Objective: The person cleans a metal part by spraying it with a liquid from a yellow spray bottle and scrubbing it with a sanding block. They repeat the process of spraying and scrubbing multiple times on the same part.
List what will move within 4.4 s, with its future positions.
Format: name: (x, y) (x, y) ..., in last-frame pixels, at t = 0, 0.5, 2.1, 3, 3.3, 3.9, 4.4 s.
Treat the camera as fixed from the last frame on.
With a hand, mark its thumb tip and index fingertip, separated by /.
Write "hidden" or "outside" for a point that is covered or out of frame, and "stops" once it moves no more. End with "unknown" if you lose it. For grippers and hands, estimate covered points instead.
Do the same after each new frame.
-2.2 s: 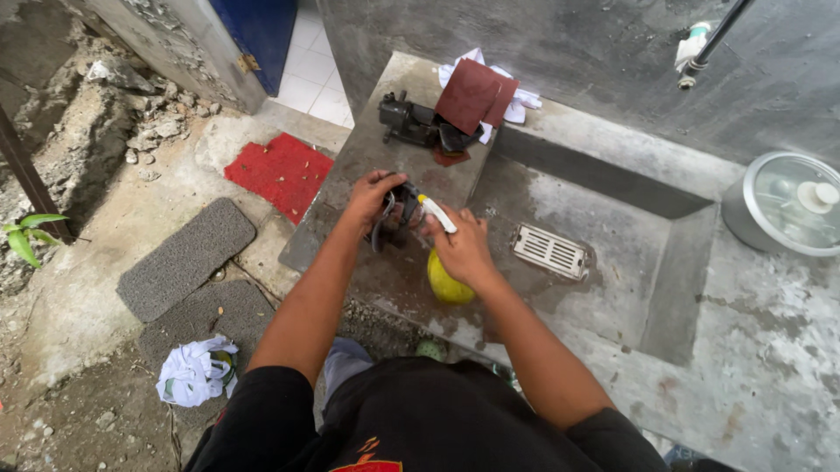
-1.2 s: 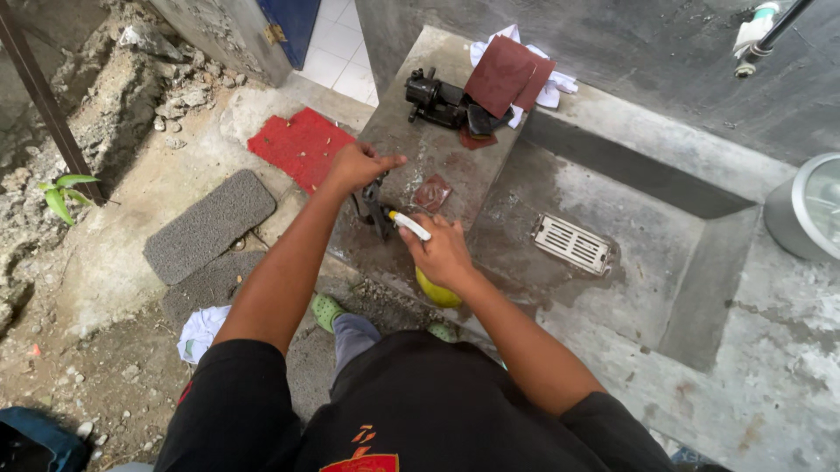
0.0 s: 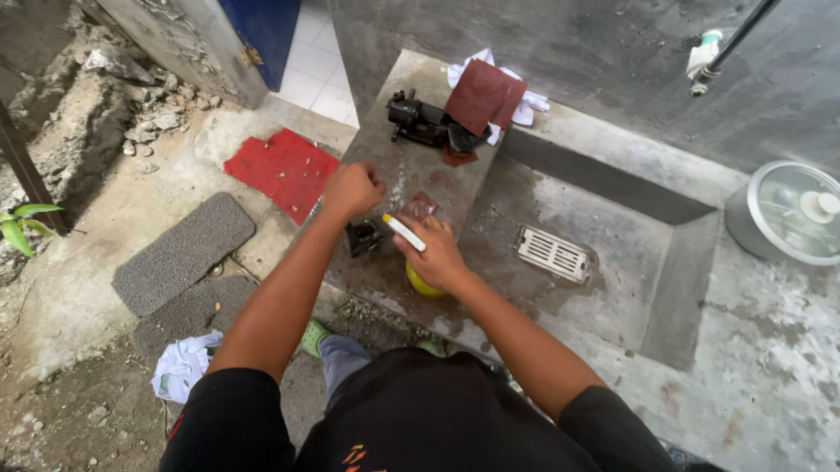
black metal frame part: (360, 235) (362, 236) (360, 233) (380, 223) (386, 221) (397, 239) (393, 245)
yellow spray bottle: (425, 278) (430, 282) hidden (816, 419) stops
dark brown sandpaper square: hidden hidden (507, 330) (512, 311) (513, 262) (406, 239) (402, 235)
left hand: (381, 184)/(372, 179) (383, 176)/(357, 166) (378, 191)/(353, 190) (381, 226)/(365, 202) (388, 228)/(372, 207) (394, 201)/(388, 205) (391, 198)/(383, 204)

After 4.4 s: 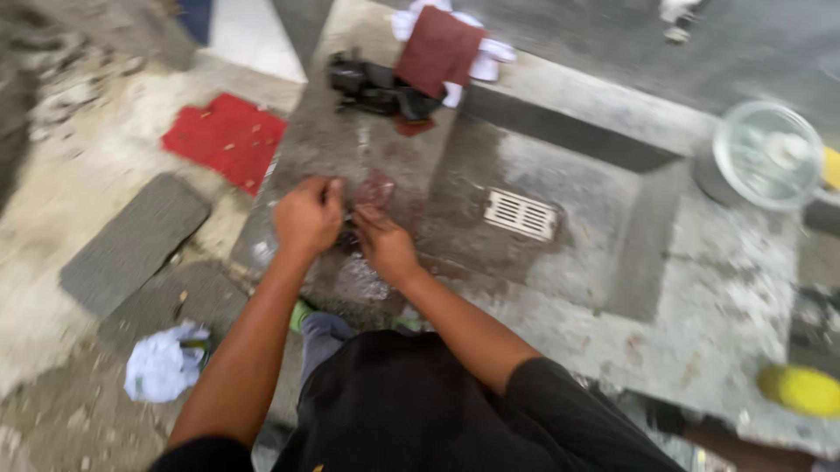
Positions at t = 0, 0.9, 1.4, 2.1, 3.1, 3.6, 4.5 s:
black metal frame part: (346, 232) (345, 226) (341, 215) (341, 220) (330, 213) (338, 218) (343, 236)
dark brown sandpaper square: (357, 216) (365, 210) (354, 197) (369, 195) (337, 192) hidden hidden
left hand: (336, 181)/(330, 186) (323, 171)/(321, 184) (322, 182)/(313, 187) (317, 176)/(312, 181) (315, 179)/(321, 183) (322, 185)/(327, 187) (333, 192)/(336, 189)
right hand: (362, 240)/(358, 221) (366, 205)/(364, 199) (345, 206)/(343, 188) (387, 186)/(379, 180) (339, 206)/(334, 187) (346, 215)/(342, 196) (349, 215)/(345, 194)

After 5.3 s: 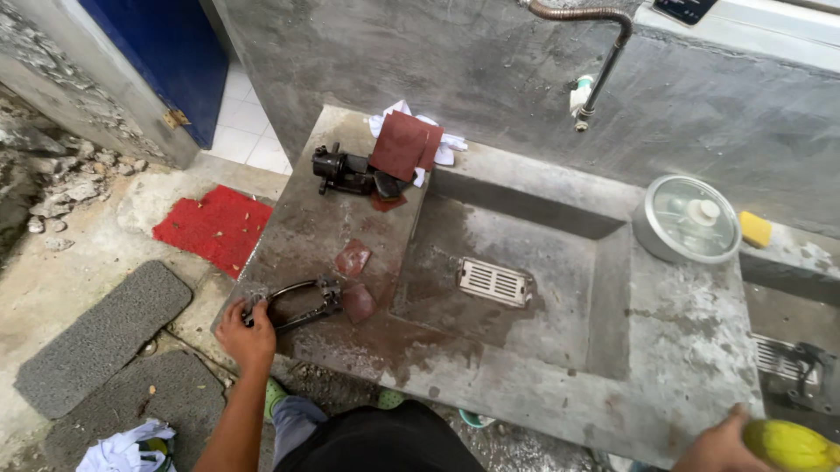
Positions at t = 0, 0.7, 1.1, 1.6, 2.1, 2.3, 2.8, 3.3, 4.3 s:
yellow spray bottle: (791, 446) (708, 372) (458, 296) (414, 300) (398, 298) (393, 278) (402, 273) (402, 270) (340, 298)
white and yellow spray trigger head with tube: hidden (757, 367) (497, 255) (435, 241) (420, 225) (433, 224) (432, 223) (435, 218) (506, 141)
left hand: (263, 298)/(245, 299) (289, 298)/(259, 282) (444, 319)/(420, 258) (426, 307)/(393, 258) (388, 295)/(379, 255) (369, 270)/(367, 252) (362, 262)/(391, 265) (375, 270)/(383, 258) (306, 280)/(356, 303)
right hand: (734, 408)/(806, 460) (742, 355)/(749, 374) (497, 266)/(490, 258) (419, 237)/(429, 211) (408, 222)/(401, 201) (415, 214)/(419, 191) (412, 215)/(415, 192) (412, 214)/(417, 192) (481, 148)/(499, 112)

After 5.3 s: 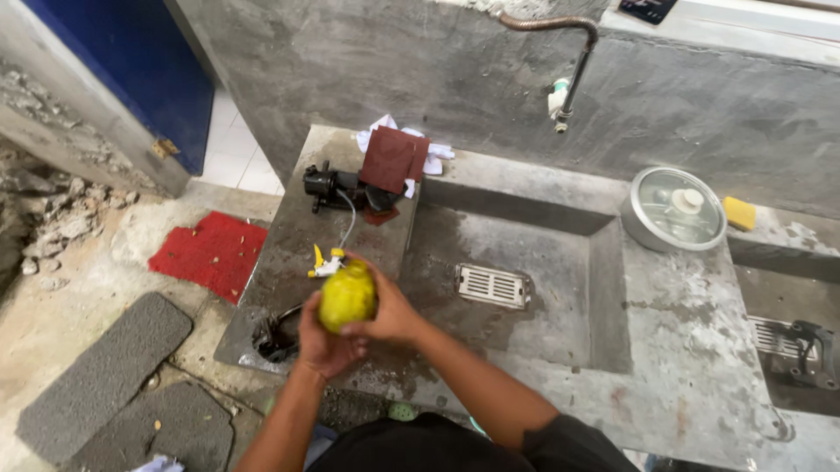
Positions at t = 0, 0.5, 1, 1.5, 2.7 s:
black metal frame part: (277, 336) (277, 336) (277, 336) (277, 336) (303, 319)
yellow spray bottle: (346, 298) (644, 348) hidden hidden (755, 433)
left hand: (314, 290)/(367, 300) (326, 291)/(339, 287) (275, 272)/(275, 274) (341, 269)/(324, 251) (277, 312)/(259, 310)
right hand: (351, 320)/(355, 256) (616, 339)/(680, 340) unknown

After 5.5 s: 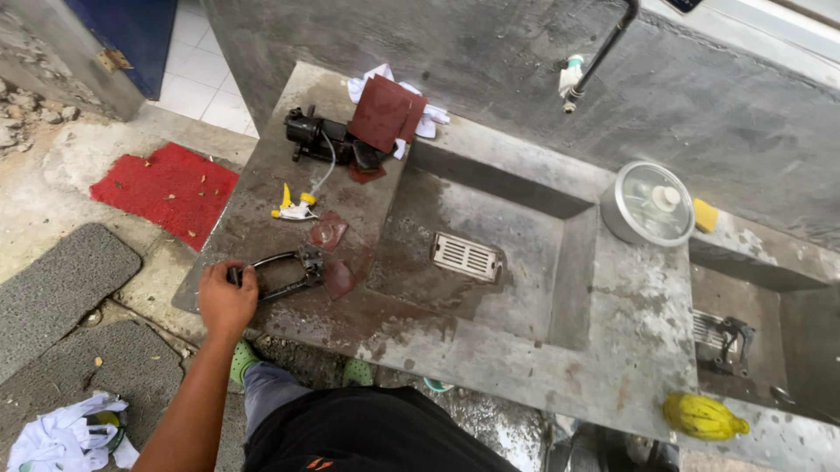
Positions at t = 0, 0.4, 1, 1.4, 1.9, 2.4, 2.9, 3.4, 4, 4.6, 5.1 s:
worn reddish sandpaper piece: (327, 231) (327, 231) (327, 231) (327, 231) (331, 227) (310, 245) hidden hidden hidden hidden hidden
left hand: (248, 268)/(239, 266) (247, 268)/(237, 265) (244, 263)/(238, 262) (242, 261)/(235, 259) (251, 280)/(220, 287) (244, 271)/(224, 273) (246, 276)/(228, 285) (246, 276)/(228, 284) (258, 280)/(243, 270) (257, 281)/(264, 274) (253, 275)/(260, 268)

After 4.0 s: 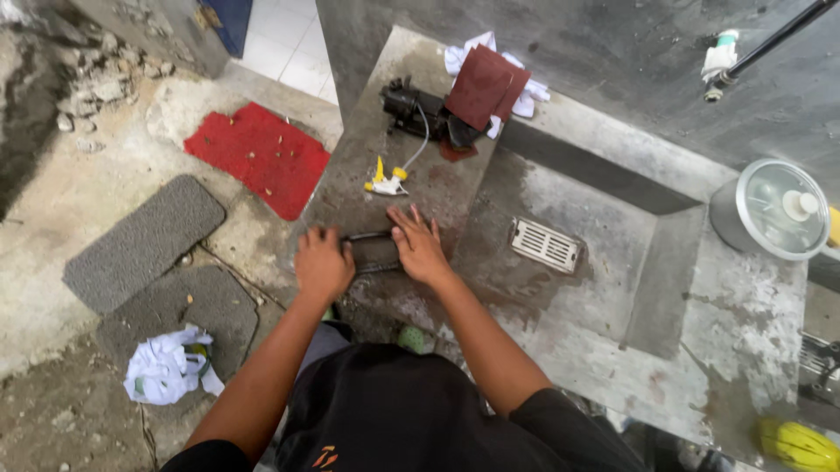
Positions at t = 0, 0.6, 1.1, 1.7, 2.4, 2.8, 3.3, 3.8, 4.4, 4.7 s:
left hand: (348, 246)/(334, 234) (349, 247)/(354, 240) (346, 241)/(351, 234) (345, 242)/(350, 238) (343, 243)/(348, 239) (343, 244)/(348, 240) (344, 242)/(348, 238) (345, 241)/(349, 238) (348, 240)/(350, 230) (354, 258)/(330, 222)
right hand: (396, 234)/(392, 214) (402, 245)/(401, 220) (396, 242)/(394, 217) (396, 244)/(394, 219) (398, 246)/(394, 223) (400, 246)/(396, 224) (402, 249)/(398, 226) (407, 248)/(405, 227) (415, 253)/(413, 230) (398, 242)/(396, 222)

